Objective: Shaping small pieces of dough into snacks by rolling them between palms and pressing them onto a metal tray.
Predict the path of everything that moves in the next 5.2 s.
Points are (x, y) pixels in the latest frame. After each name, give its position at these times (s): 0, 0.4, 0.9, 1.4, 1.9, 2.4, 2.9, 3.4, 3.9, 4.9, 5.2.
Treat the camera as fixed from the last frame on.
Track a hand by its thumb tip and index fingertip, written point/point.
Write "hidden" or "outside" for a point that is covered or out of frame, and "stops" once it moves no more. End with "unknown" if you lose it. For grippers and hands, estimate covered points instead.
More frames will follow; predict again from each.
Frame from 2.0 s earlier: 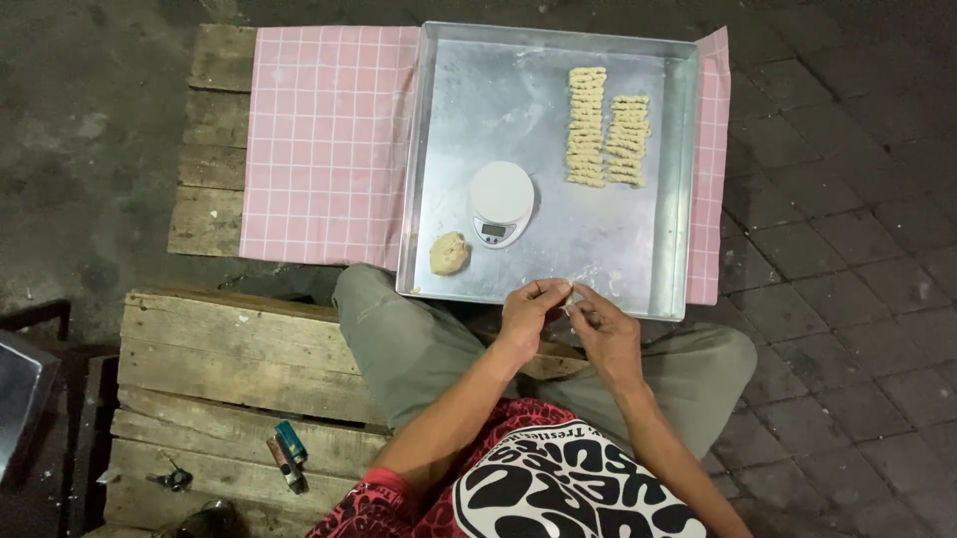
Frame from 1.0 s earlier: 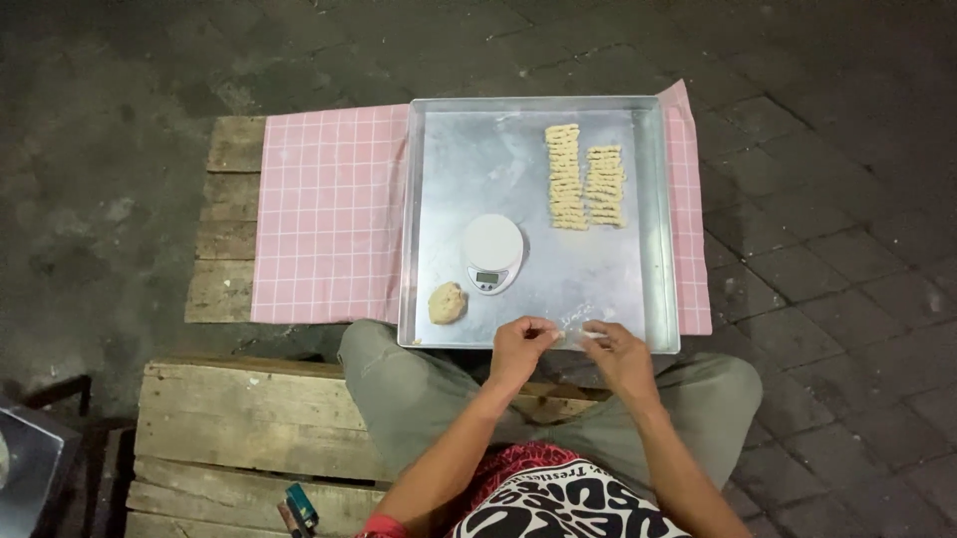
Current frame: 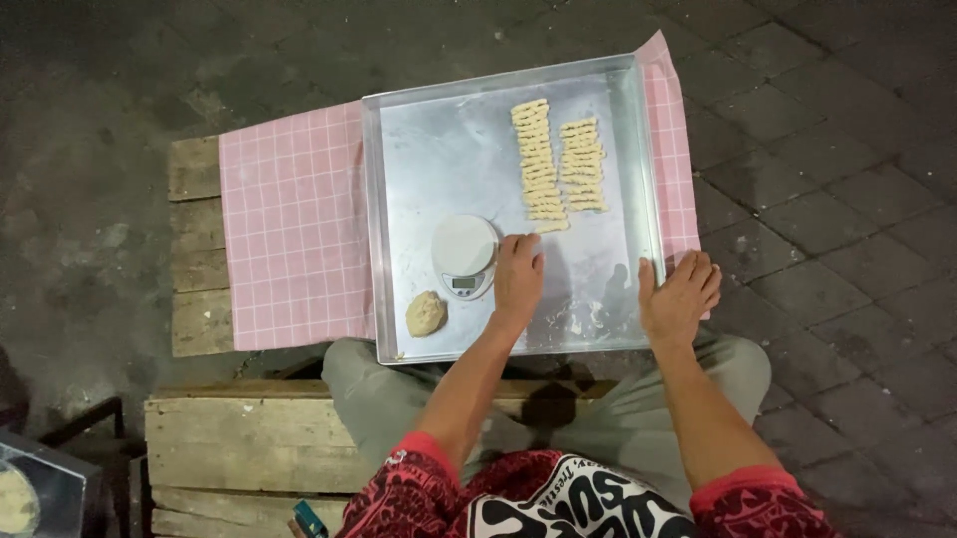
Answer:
large dough lump: (426, 314) (426, 314) hidden hidden hidden (434, 302) (452, 312) (517, 320) (514, 331) (432, 330) (408, 329)
small dough piece: hidden hidden hidden hidden hidden hidden hidden hidden (532, 313) (477, 232) (478, 250)
left hand: (539, 255)/(536, 239) (547, 232)/(545, 226) (528, 144)/(524, 145) (524, 106)/(525, 98) (507, 120)/(510, 91) (460, 314)/(423, 288) (465, 322)/(436, 292) (498, 339)/(512, 302) (492, 342)/(515, 311) (443, 326)/(424, 295) (438, 319)/(428, 292)
right hand: (644, 261)/(692, 252) (646, 260)/(689, 254) (647, 258)/(689, 250) (648, 258)/(690, 246) (647, 261)/(687, 252) (652, 262)/(689, 257) (625, 279)/(652, 262) (514, 320)/(528, 301) (519, 318)/(534, 307) (471, 242)/(490, 222) (491, 261)/(496, 245)

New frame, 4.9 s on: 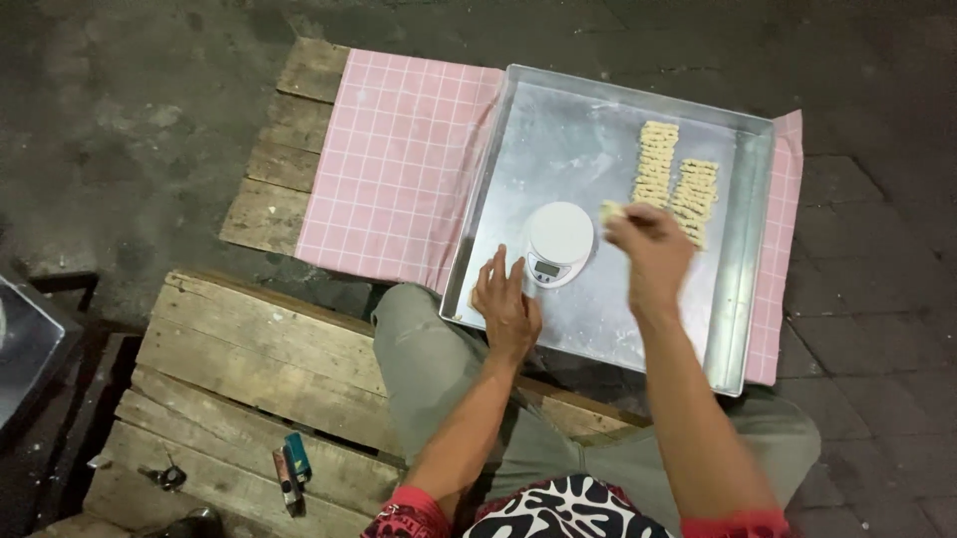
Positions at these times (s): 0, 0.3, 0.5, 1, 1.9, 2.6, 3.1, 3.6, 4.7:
large dough lump: (500, 303) (477, 293) (490, 292) stops
small dough piece: (612, 214) (577, 241) (575, 245) (593, 310) stops
left hand: (523, 299)/(521, 261) (527, 288)/(532, 257) (569, 260)/(559, 233) (593, 312)/(592, 303) (499, 301)/(500, 288) (595, 313)/(592, 313) (600, 319)/(599, 313) (601, 316)/(600, 307) (590, 312)/(590, 305)
right hand: (603, 221)/(626, 210) (587, 254)/(596, 242) (613, 301)/(616, 291) (590, 321)/(604, 301) (599, 322)/(603, 305) (596, 325)/(602, 311) (600, 319)/(602, 318) (602, 318)/(601, 316) (601, 316)/(607, 302)

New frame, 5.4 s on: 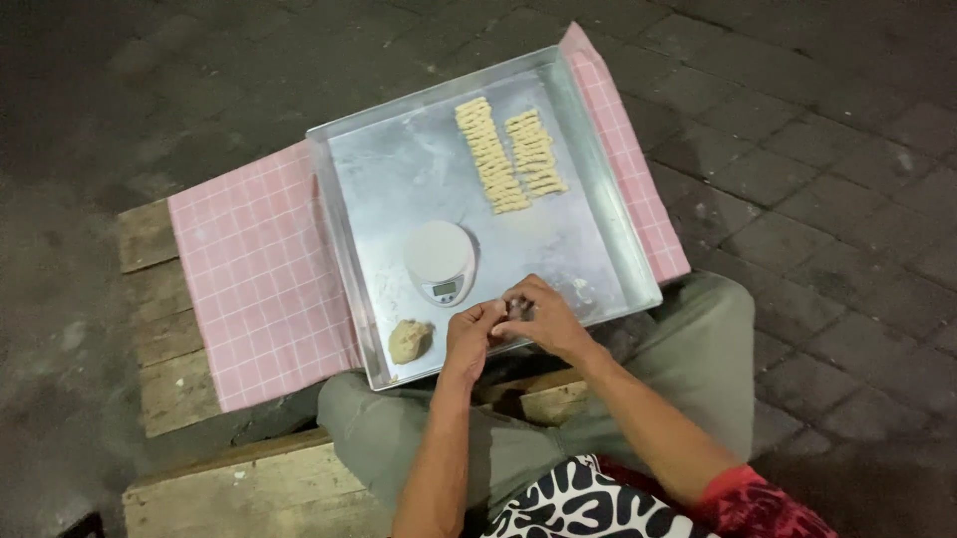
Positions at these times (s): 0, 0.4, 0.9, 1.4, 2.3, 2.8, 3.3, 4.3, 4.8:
small dough piece: (504, 311) (493, 313) (500, 301) (506, 290) hidden hidden hidden hidden hidden
left hand: (504, 306)/(510, 310) (498, 283)/(530, 275) (480, 283)/(507, 273) (500, 285)/(520, 277) (554, 290)/(560, 271) (606, 218)/(591, 178) (592, 269)/(564, 231) (614, 220)/(593, 177) (615, 238)/(591, 195)
right hand: (496, 325)/(503, 301) (491, 319)/(477, 246) (479, 343)/(472, 274) (495, 309)/(485, 244) (602, 214)/(647, 196) (614, 209)/(644, 192) stops

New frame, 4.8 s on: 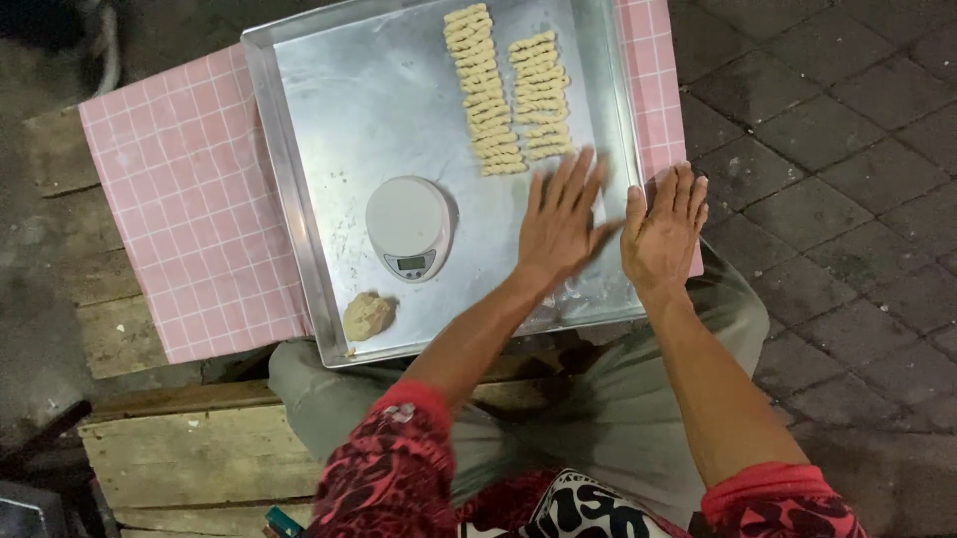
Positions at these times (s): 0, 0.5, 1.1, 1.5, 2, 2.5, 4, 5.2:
small dough piece: hidden hidden (557, 258) (562, 255) (550, 260) (551, 260) (545, 259) (542, 285)
left hand: (621, 225)/(603, 165) (616, 235)/(610, 180) (535, 251)/(527, 205) (551, 259)/(553, 245) (522, 264)/(520, 255) (526, 264)/(526, 260) (612, 281)/(590, 210) (538, 269)/(537, 264)
right hand: (632, 190)/(668, 170) (633, 190)/(669, 171) (634, 188)/(666, 169) (634, 190)/(664, 170) (631, 190)/(662, 171) (627, 191)/(662, 174) (627, 192)/(664, 177) (550, 256)/(558, 259)

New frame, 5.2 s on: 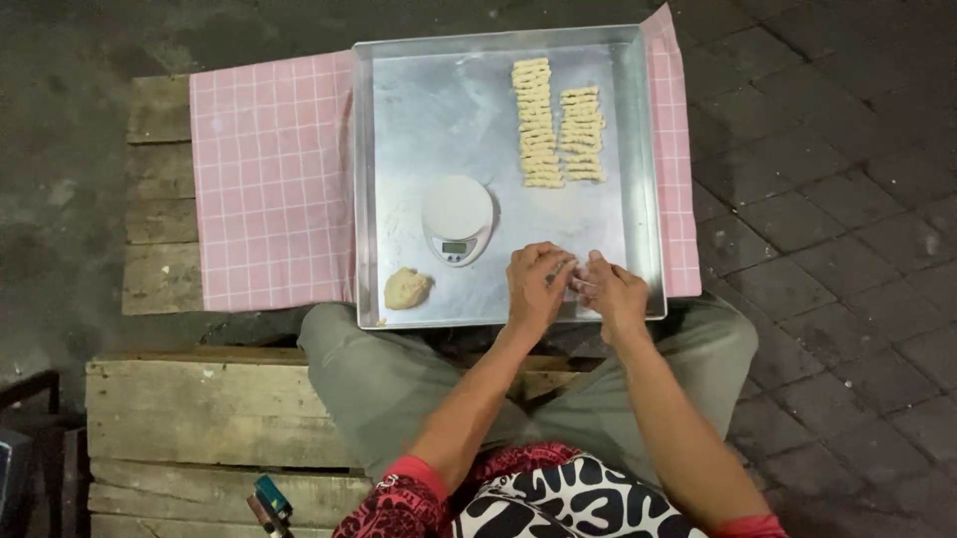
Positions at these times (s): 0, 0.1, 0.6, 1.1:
small dough piece: (576, 273) (566, 267) (540, 276) (538, 279)
left hand: (573, 261)/(572, 257) (567, 274)/(568, 270) (527, 275)/(535, 284) (529, 286)/(534, 275)
right hand: (584, 251)/(586, 262) (576, 260)/(577, 266) (549, 279)/(553, 273) (541, 286)/(546, 277)

